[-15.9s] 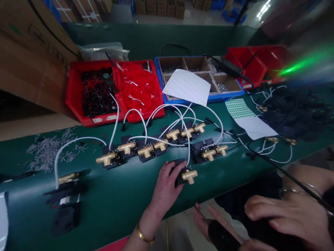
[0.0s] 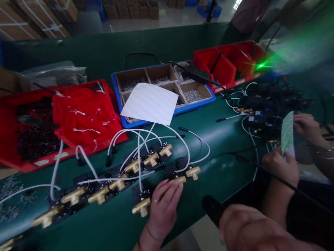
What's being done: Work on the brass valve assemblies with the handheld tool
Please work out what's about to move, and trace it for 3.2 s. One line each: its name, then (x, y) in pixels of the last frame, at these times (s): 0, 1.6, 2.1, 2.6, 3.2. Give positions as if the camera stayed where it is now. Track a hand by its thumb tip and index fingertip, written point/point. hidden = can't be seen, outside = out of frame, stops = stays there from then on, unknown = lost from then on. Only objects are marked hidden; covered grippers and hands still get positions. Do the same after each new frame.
black electric screwdriver: (215, 211) (191, 212) (191, 209) (190, 205) (192, 205)
left hand: (171, 195)/(183, 187) (173, 191)/(183, 187) (174, 191)/(183, 187) (177, 192)/(184, 187) (175, 194)/(182, 190)
right hand: (266, 156)/(264, 170) (282, 146)/(280, 160) unknown

